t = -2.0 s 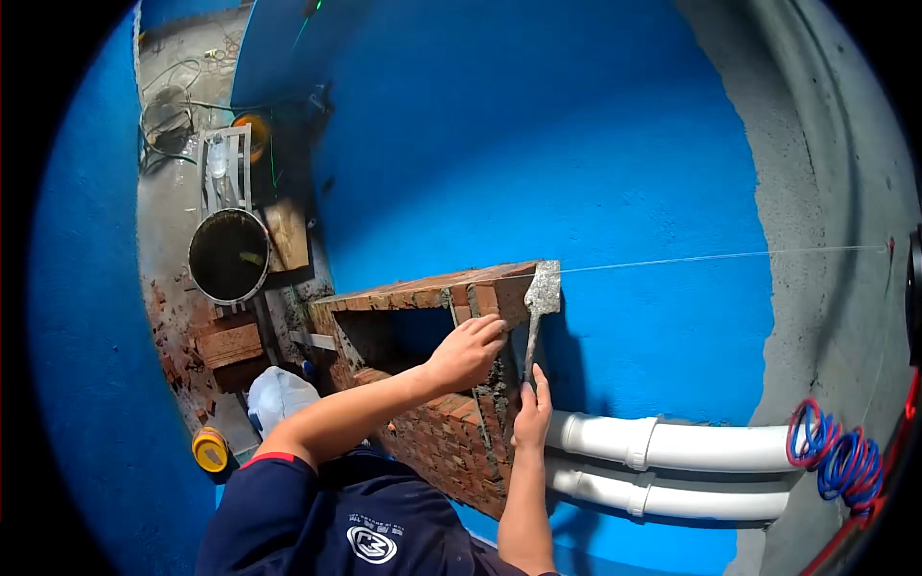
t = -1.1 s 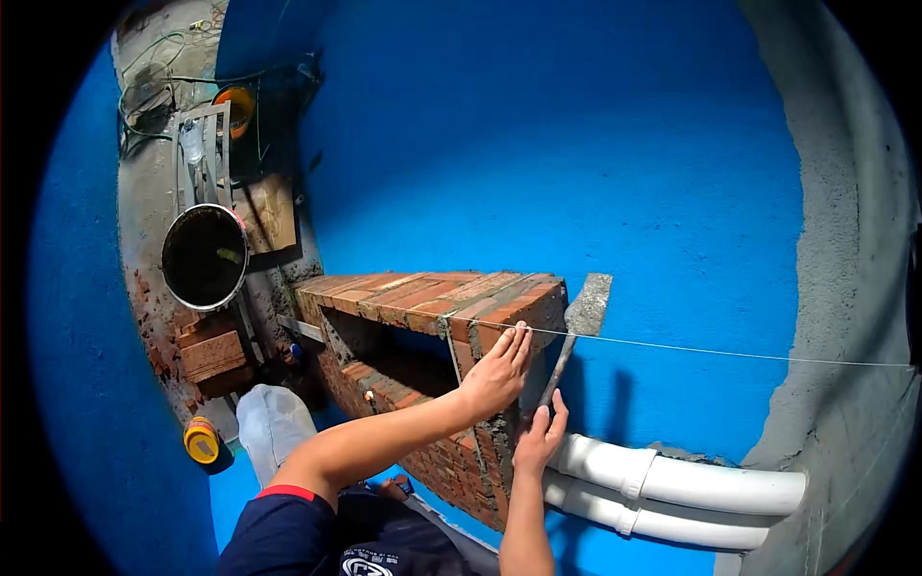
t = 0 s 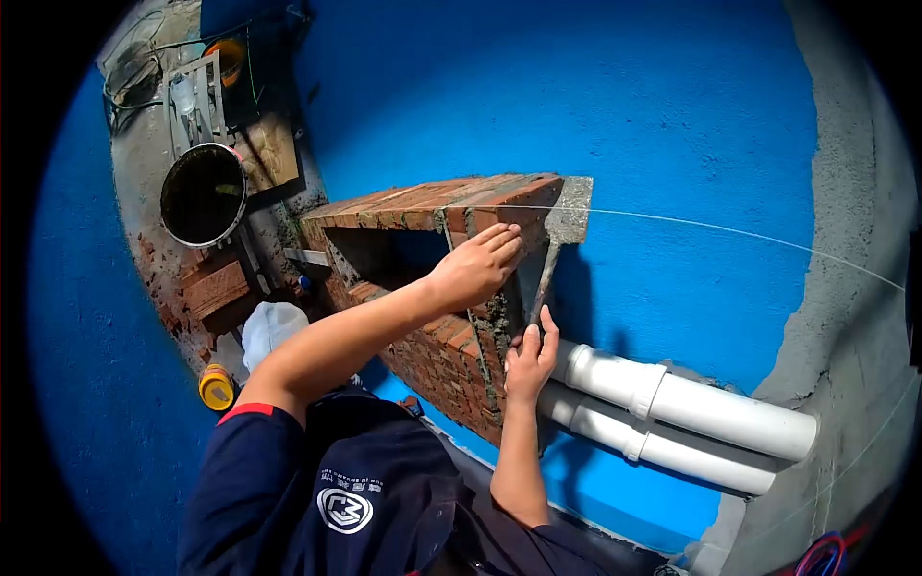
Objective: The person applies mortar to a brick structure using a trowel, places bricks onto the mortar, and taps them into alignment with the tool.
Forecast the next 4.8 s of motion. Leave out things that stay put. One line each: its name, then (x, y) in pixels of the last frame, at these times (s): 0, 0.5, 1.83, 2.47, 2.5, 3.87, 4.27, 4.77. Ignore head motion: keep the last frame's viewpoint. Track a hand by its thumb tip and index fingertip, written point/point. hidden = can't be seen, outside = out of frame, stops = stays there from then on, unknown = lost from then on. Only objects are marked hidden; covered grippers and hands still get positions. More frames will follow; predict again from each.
metal brick trowel: (558, 239) (551, 235) (566, 162) (521, 173) (520, 173) (675, 300) (416, 398) (405, 437)
left hand: (504, 274)/(520, 247) (498, 274)/(518, 246) (531, 287)/(538, 252) (533, 287)/(540, 254) (532, 286)/(541, 253) (261, 372)/(264, 369) (245, 425)/(244, 433) (212, 326)/(203, 299)
right hand: (532, 328)/(541, 308) (551, 324)/(554, 305) (608, 157)/(628, 169) (575, 158)/(600, 163) (573, 157)/(598, 162) (624, 334)/(605, 347) (426, 441)/(437, 452) (416, 473)/(426, 482)

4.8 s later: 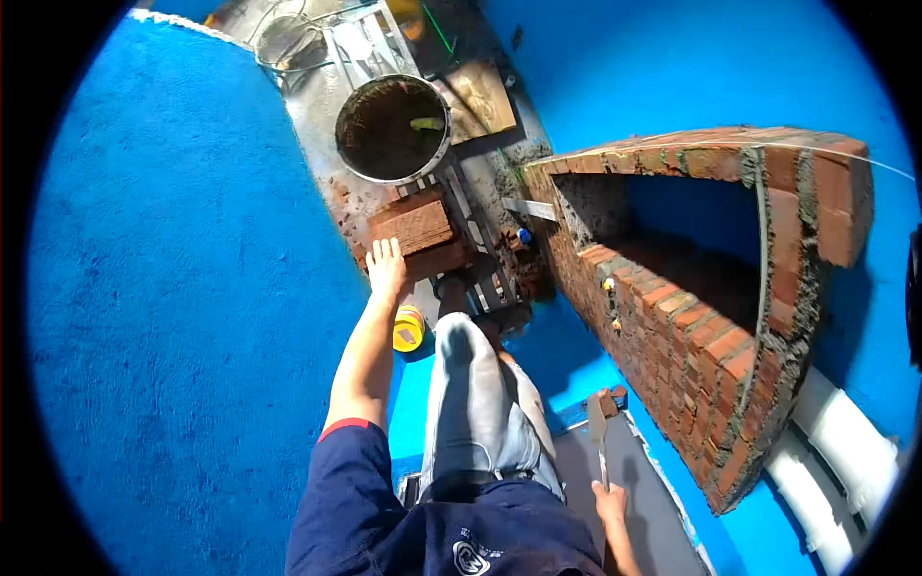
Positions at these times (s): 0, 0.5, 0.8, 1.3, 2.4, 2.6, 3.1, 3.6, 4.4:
metal brick trowel: (601, 436) (572, 460) (577, 442) (551, 441) (484, 434) (478, 436) (482, 435) (562, 439) (838, 364)
red clay brick: (412, 228) (428, 222) (430, 270) (545, 376) (841, 443) (843, 396) (829, 351) (825, 343) (824, 322)
left hand: (399, 268)/(391, 238) (417, 255)/(409, 208) (421, 271)/(431, 256) (429, 293)/(525, 315) (805, 405)/(850, 391) (807, 351)/(844, 361) (780, 302)/(822, 326) (775, 312)/(818, 319) (810, 230)/(825, 203)
right hand: (595, 482)/(601, 494) (565, 503)/(571, 519) (566, 490)/(567, 506) (524, 481)/(520, 491) (447, 442)/(440, 453) (443, 440)/(435, 447) (441, 439)/(436, 450) (509, 461)/(499, 470) (766, 432)/(787, 416)

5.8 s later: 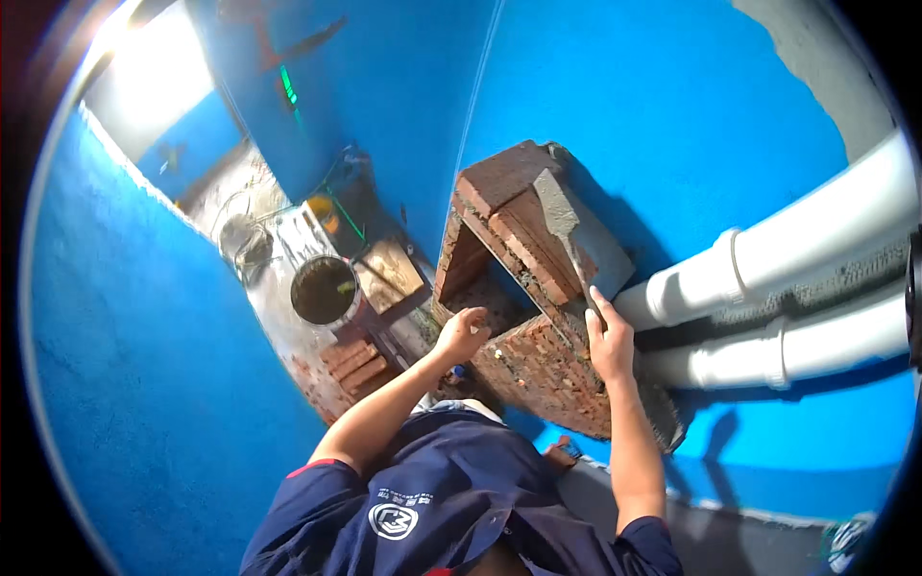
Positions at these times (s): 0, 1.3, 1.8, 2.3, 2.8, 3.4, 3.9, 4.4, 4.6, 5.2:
metal brick trowel: (563, 230) (574, 244) (551, 223) (562, 341) (537, 432) (504, 439) (514, 419) (521, 403) (517, 409) (504, 477)
red clay brick: (363, 373) (363, 373) (363, 373) (363, 373) (363, 373) (367, 377) (372, 359) (359, 365) (342, 360) (466, 305)
left hand: (491, 329)/(487, 309) (542, 327)/(558, 285) (542, 331)/(559, 288) (384, 402)/(383, 401) (374, 423)/(371, 419) (376, 385)/(372, 378) (388, 369)/(381, 363) (346, 364)/(375, 348) (311, 355)/(351, 334) (444, 299)/(473, 270)
right hand: (592, 311)/(593, 290) (609, 312)/(610, 290) (589, 297)/(591, 278) (549, 389)/(560, 405) (559, 464)/(573, 469) (509, 474)/(516, 478) (528, 458)/(535, 460) (535, 439)/(543, 446) (529, 457)/(538, 465) (476, 504)/(477, 508)

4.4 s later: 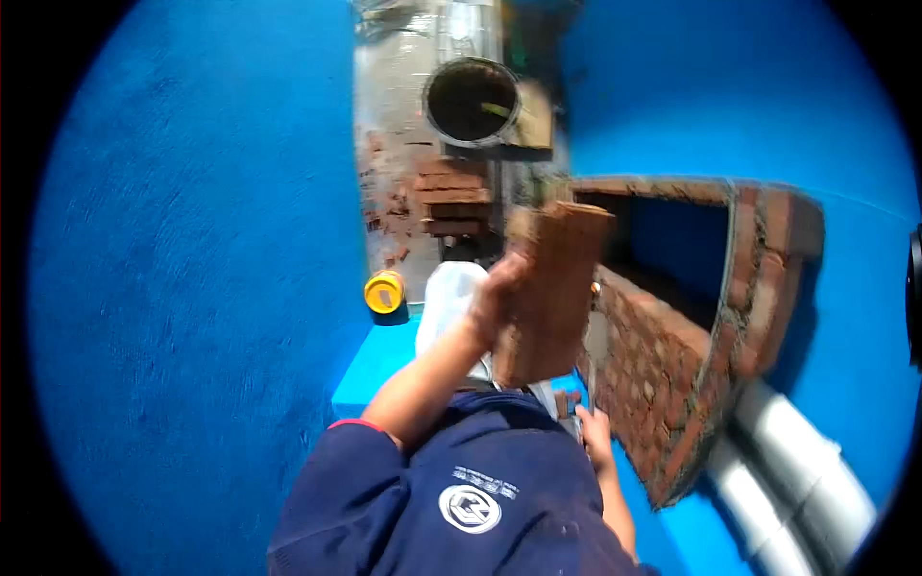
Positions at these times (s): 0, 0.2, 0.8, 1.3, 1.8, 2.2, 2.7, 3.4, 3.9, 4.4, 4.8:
metal brick trowel: (594, 367) (584, 367) (513, 401) (461, 384) (413, 400) (463, 414) (504, 415) (435, 423) (446, 410) (441, 414) (492, 426)
red clay brick: (550, 295) (533, 281) (756, 396) (749, 452) (727, 412) (729, 414) (708, 482) (755, 456) (725, 427) (721, 407) (725, 407)
left hand: (513, 260)/(552, 255) (479, 224)/(547, 225) (762, 390)/(760, 331) (723, 443)/(756, 456) (702, 403)/(734, 423) (702, 407)/(732, 426) (744, 476)/(725, 461) (748, 472)/(751, 450) (704, 416)/(737, 436) (702, 395)/(733, 420) (715, 404)/(746, 404)
right hand: (579, 409)/(580, 419) (561, 417)/(562, 430) (473, 411)/(471, 413) (417, 367)/(415, 368) (392, 383)/(389, 380) (427, 391)/(417, 391) (461, 398)/(458, 395) (414, 404)/(402, 406) (418, 387)/(409, 386) (411, 395)/(402, 396) (450, 413)/(441, 412)

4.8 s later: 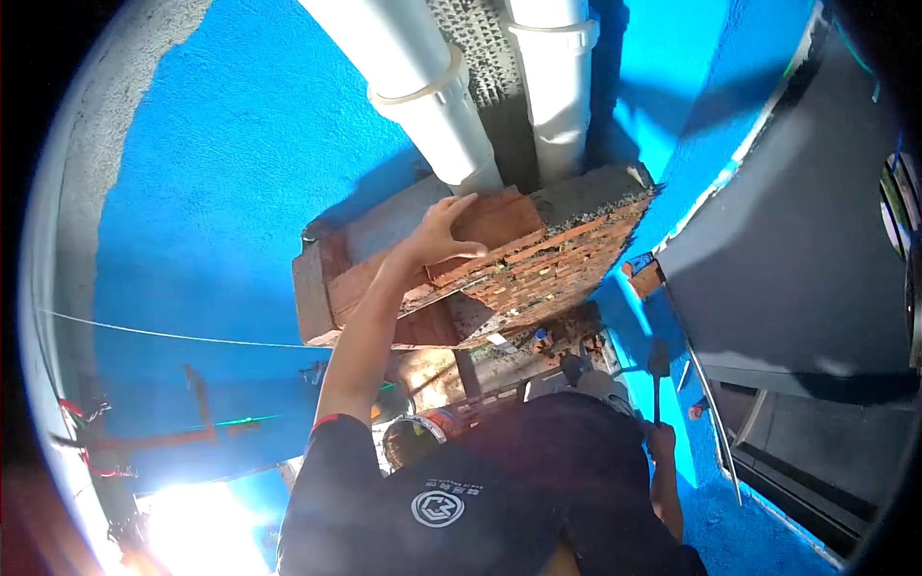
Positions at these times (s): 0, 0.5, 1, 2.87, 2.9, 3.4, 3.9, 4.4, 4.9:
metal brick trowel: (657, 374) (602, 243) (496, 206) (594, 272) (593, 275) (591, 267) (577, 353) (668, 363) (649, 342)
left hand: (482, 256)/(472, 195) (458, 271)/(452, 205) (454, 256)/(433, 203) (485, 362)/(482, 348) (484, 381)/(482, 372) (449, 359)/(444, 348) (503, 458)/(506, 460) (500, 479)/(497, 481) (483, 443)/(467, 455)
right hand: (644, 425)/(646, 432) (636, 329)/(641, 318) (570, 244)/(566, 224) (622, 344)/(633, 356) (622, 347)/(633, 358) (631, 331)/(639, 356) (622, 380)/(635, 379) (695, 373)/(715, 376) (670, 356)/(683, 355)

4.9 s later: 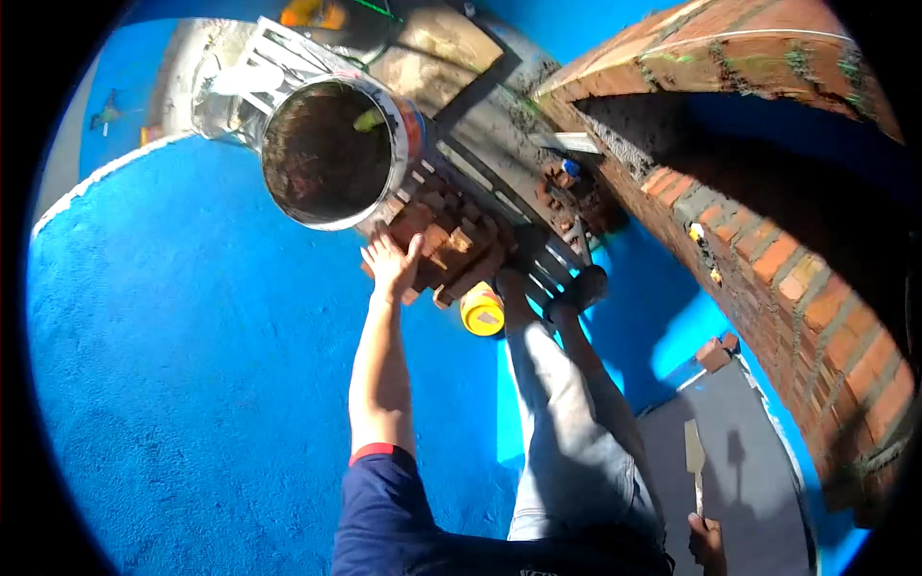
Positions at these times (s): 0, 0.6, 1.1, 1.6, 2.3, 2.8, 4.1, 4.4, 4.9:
metal brick trowel: (696, 468) (675, 461) (669, 427) (651, 453) (583, 481) (582, 475) (851, 504) (853, 504) (848, 515)
red clay brick: (402, 235) (383, 234) outside hidden (875, 463) (866, 452) (869, 439) (870, 435) (870, 425)
left hand: (421, 240)/(381, 224) (380, 267)/(367, 259) outside/(485, 525) unknown
right hand: (693, 516)/(697, 535) (666, 512)/(671, 527) (654, 488)/(654, 485) (621, 476)/(608, 489) (557, 489)/(540, 501) (551, 481)/(537, 494) (791, 527)/(810, 525) (793, 525)/(811, 524) (786, 535)/(802, 535)

